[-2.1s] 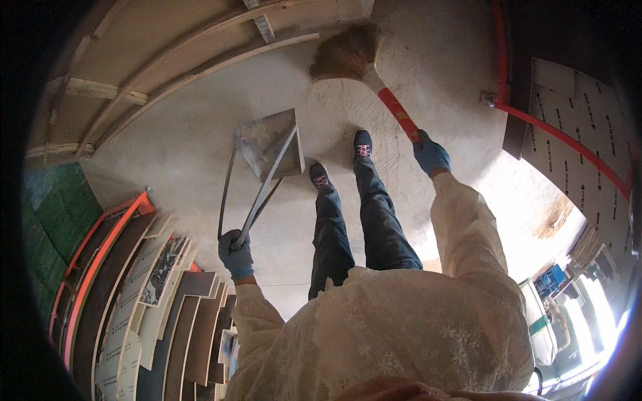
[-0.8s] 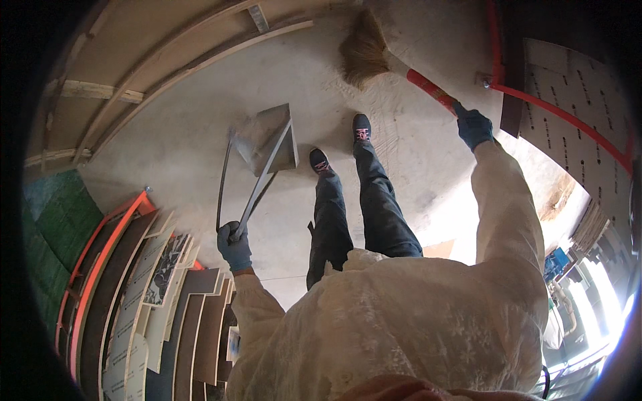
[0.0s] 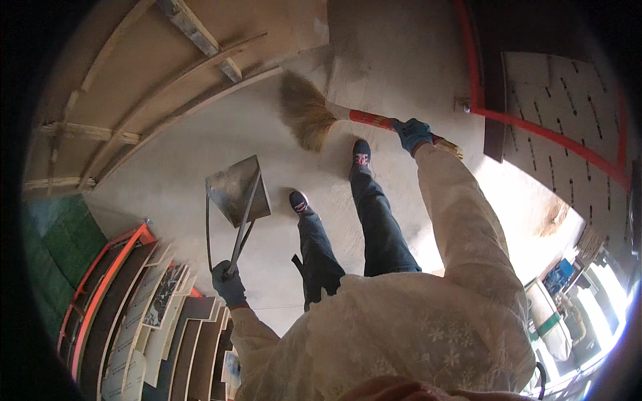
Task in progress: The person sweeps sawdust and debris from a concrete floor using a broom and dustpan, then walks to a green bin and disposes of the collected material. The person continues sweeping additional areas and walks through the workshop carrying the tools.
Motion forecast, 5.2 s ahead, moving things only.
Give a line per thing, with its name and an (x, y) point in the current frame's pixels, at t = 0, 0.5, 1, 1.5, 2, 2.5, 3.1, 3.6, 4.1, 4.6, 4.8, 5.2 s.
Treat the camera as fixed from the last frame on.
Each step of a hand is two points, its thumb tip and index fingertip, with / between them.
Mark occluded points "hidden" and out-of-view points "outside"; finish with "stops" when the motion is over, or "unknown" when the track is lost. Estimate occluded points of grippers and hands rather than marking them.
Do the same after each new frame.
straw broom with red handle: (355, 115) (394, 95) (424, 77) (424, 39) (430, 29) (398, 57) (356, 92) (387, 91) (399, 79) (339, 142) (346, 145) (322, 123)
long-handled metal dustpan: (239, 194) (291, 148) (320, 120) (341, 95) (350, 74) (348, 70) (341, 83) (339, 83) (312, 116) (265, 183) (255, 195) (251, 200)
left hand: (228, 266)/(228, 264) (244, 227)/(248, 226) (290, 162)/(293, 164) (325, 111)/(326, 115) (329, 84)/(330, 91) (332, 81)/(332, 89) (322, 96)/(323, 105) (312, 99)/(315, 108) (272, 167)/(276, 172) (237, 218)/(243, 221) (234, 234)/(240, 235) (233, 250)/(238, 250)
right hand: (394, 124)/(405, 130) (433, 123)/(432, 115) (482, 132)/(486, 114) (441, 76)/(444, 78) (457, 73)/(462, 69) (409, 102)/(417, 89) (403, 124)/(398, 131) (445, 149)/(434, 145) (417, 134)/(418, 116) (363, 184)/(364, 162) (380, 199)/(382, 170) (324, 169)/(333, 150)

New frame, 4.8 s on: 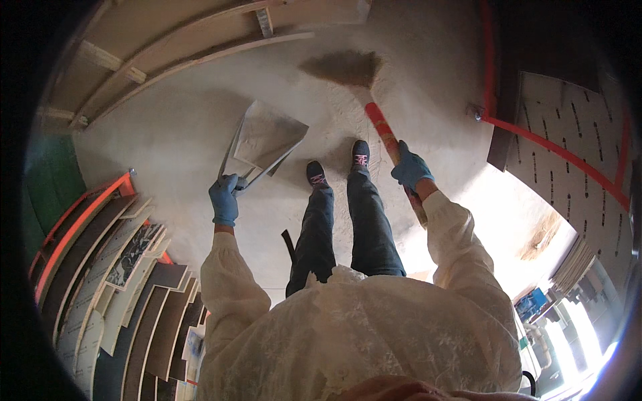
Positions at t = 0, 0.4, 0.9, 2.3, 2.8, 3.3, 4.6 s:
straw broom with red handle: (372, 109) (351, 84) (307, 108) (383, 106) (350, 131) (350, 136) (377, 144)
long-handled metal dustpan: (267, 138) (259, 145) (258, 163) (257, 158) (263, 153) (261, 163) (254, 155)
left hand: (233, 177)/(238, 180) (226, 197)/(231, 199) (230, 209)/(237, 212) (224, 211)/(231, 212) (225, 206)/(232, 207) (222, 207)/(229, 209) (203, 201)/(210, 201)
right hand: (398, 169)/(402, 142) (343, 130)/(356, 113) (339, 156)/(339, 132) (418, 169)/(426, 143) (338, 171)/(346, 167) (360, 195)/(368, 177) (358, 178)/(363, 173)

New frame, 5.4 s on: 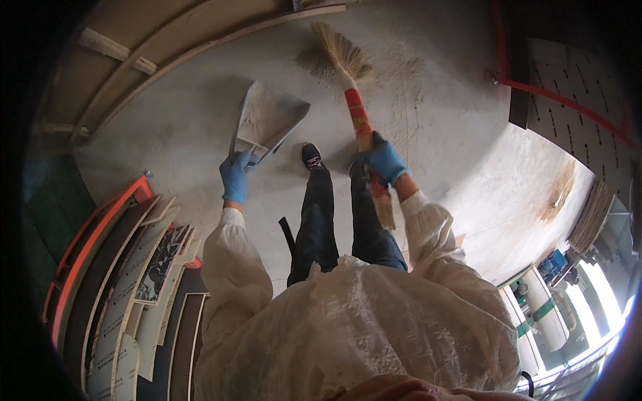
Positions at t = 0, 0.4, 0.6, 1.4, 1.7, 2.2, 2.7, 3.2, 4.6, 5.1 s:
straw broom with red handle: (352, 96) (348, 74) (331, 83) (311, 103) (300, 67) (347, 122) (376, 116) (294, 149) (349, 165) (334, 153)
long-handled metal dustpan: (268, 119) (278, 106) (283, 98) (272, 105) (267, 120) (253, 142) (267, 136) (260, 137) (260, 192) (262, 177)
left hand: (246, 153)/(251, 157) (256, 123)/(260, 130) (258, 103)/(263, 111) (250, 128)/(252, 135) (241, 148)/(244, 156) (228, 173)/(234, 178) (243, 160)/(244, 167) (243, 160)/(243, 164) (229, 222)/(235, 224) (238, 198)/(241, 202)
right hand: (357, 152)/(366, 136) (342, 114)/(350, 109) (327, 122)/(333, 123) (357, 152)/(351, 146) (326, 108)/(327, 95) (363, 155)/(373, 150) (377, 169)/(383, 156) (309, 191)/(309, 184) (380, 209)/(381, 189) (325, 191)/(333, 185)

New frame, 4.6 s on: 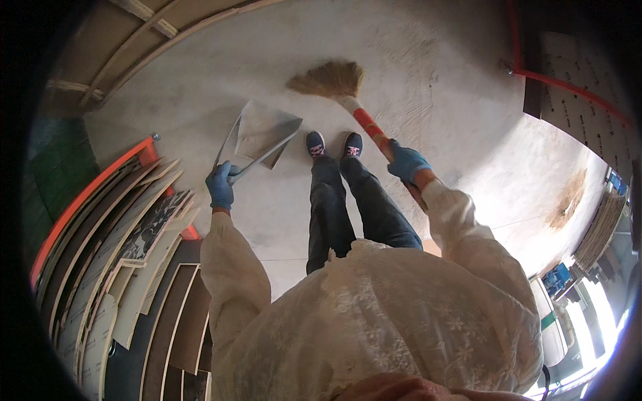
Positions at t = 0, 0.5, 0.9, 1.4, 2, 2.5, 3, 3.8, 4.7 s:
straw broom with red handle: (360, 115) (345, 107) (282, 141) (307, 111) (264, 158) (263, 97) (233, 173) (242, 198) (271, 174)
long-handled metal dustpan: (264, 135) (269, 122) (254, 127) (244, 139) (239, 146) (231, 165) (227, 170) (232, 185) (231, 198)
left hand: (227, 164)/(233, 168) (241, 141)/(243, 146) (238, 144)/(240, 150) (220, 160)/(222, 165) (210, 175)/(214, 178) (199, 195)/(204, 197) (202, 202)/(207, 203) (218, 218)/(221, 220) (225, 230)/(228, 231)
right hand: (391, 164)/(393, 144) (333, 144)/(342, 142) (296, 187)/(299, 182) (303, 160)/(311, 152) (287, 211)/(291, 201) (272, 141)/(280, 130) (261, 210)/(264, 201) (269, 231)/(271, 225) (299, 186)/(306, 178)

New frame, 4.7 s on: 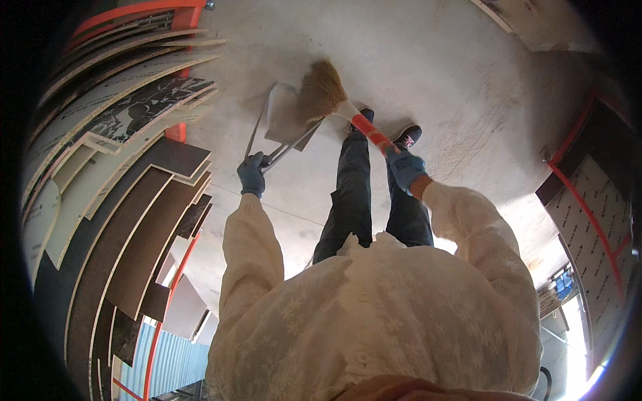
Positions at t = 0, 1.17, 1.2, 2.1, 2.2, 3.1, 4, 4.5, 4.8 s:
straw broom with red handle: (359, 121) (389, 125) (396, 123) (348, 299) (328, 303) (250, 300) (256, 328) (234, 328) (226, 327)
long-handled metal dustpan: (291, 118) (304, 128) (304, 129) (352, 204) (357, 227) (381, 310) (306, 340) (281, 345) (275, 340)
left hand: (260, 154)/(263, 157) (267, 171)/(269, 172) (266, 171)/(268, 173) (327, 198)/(324, 197) (343, 223)/(339, 219) (395, 311)/(392, 309) (320, 348)/(320, 346) (293, 351)/(292, 349) (285, 346)/(285, 345)
right hand: (389, 153)/(394, 150) (418, 183)/(423, 180) (422, 187)/(429, 181) (328, 302)/(328, 301) (308, 303)/(307, 302) (251, 302)/(249, 295) (254, 330)/(255, 327) (232, 330)/(232, 327) (226, 328)/(226, 325)

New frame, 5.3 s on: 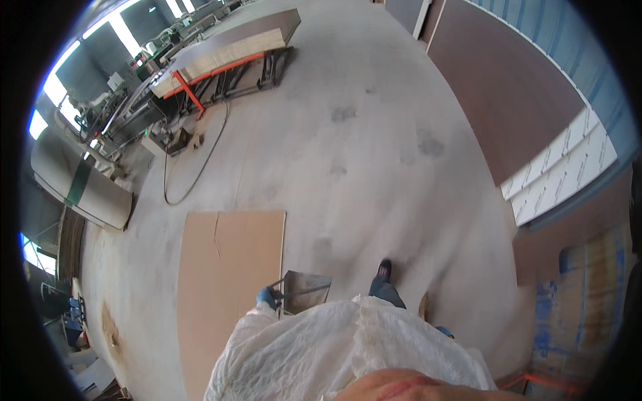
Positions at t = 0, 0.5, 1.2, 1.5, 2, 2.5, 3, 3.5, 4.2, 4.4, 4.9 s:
straw broom with red handle: (424, 311) (447, 194) (432, 101) (422, 77) (407, 54) (393, 33) (373, 25) (366, 16) (339, 12) (333, 9) (314, 10)
long-handled metal dustpan: (304, 292) (333, 177) (348, 96) (348, 81) (349, 54) (347, 36) (341, 25) (332, 20) (315, 15) (308, 15) (292, 15)
left hand: (271, 288)/(275, 288) (300, 178)/(304, 177) (325, 95)/(327, 96) (330, 78)/(332, 79) (334, 52)/(335, 52) (335, 35)/(335, 36) (331, 24)/(331, 25) (325, 20)/(325, 21) (309, 15)/(310, 16) (303, 15)/(303, 15) (285, 15)/(286, 15)
right hand: (432, 325)/(431, 326) (449, 196)/(447, 200) (435, 100)/(436, 102) (423, 78)/(423, 81) (409, 51)/(409, 55) (395, 35)/(396, 37) (380, 25)/(381, 26) (366, 15)/(367, 17) (342, 10)/(343, 11) (334, 8)/(335, 9) (315, 8)/(317, 10)

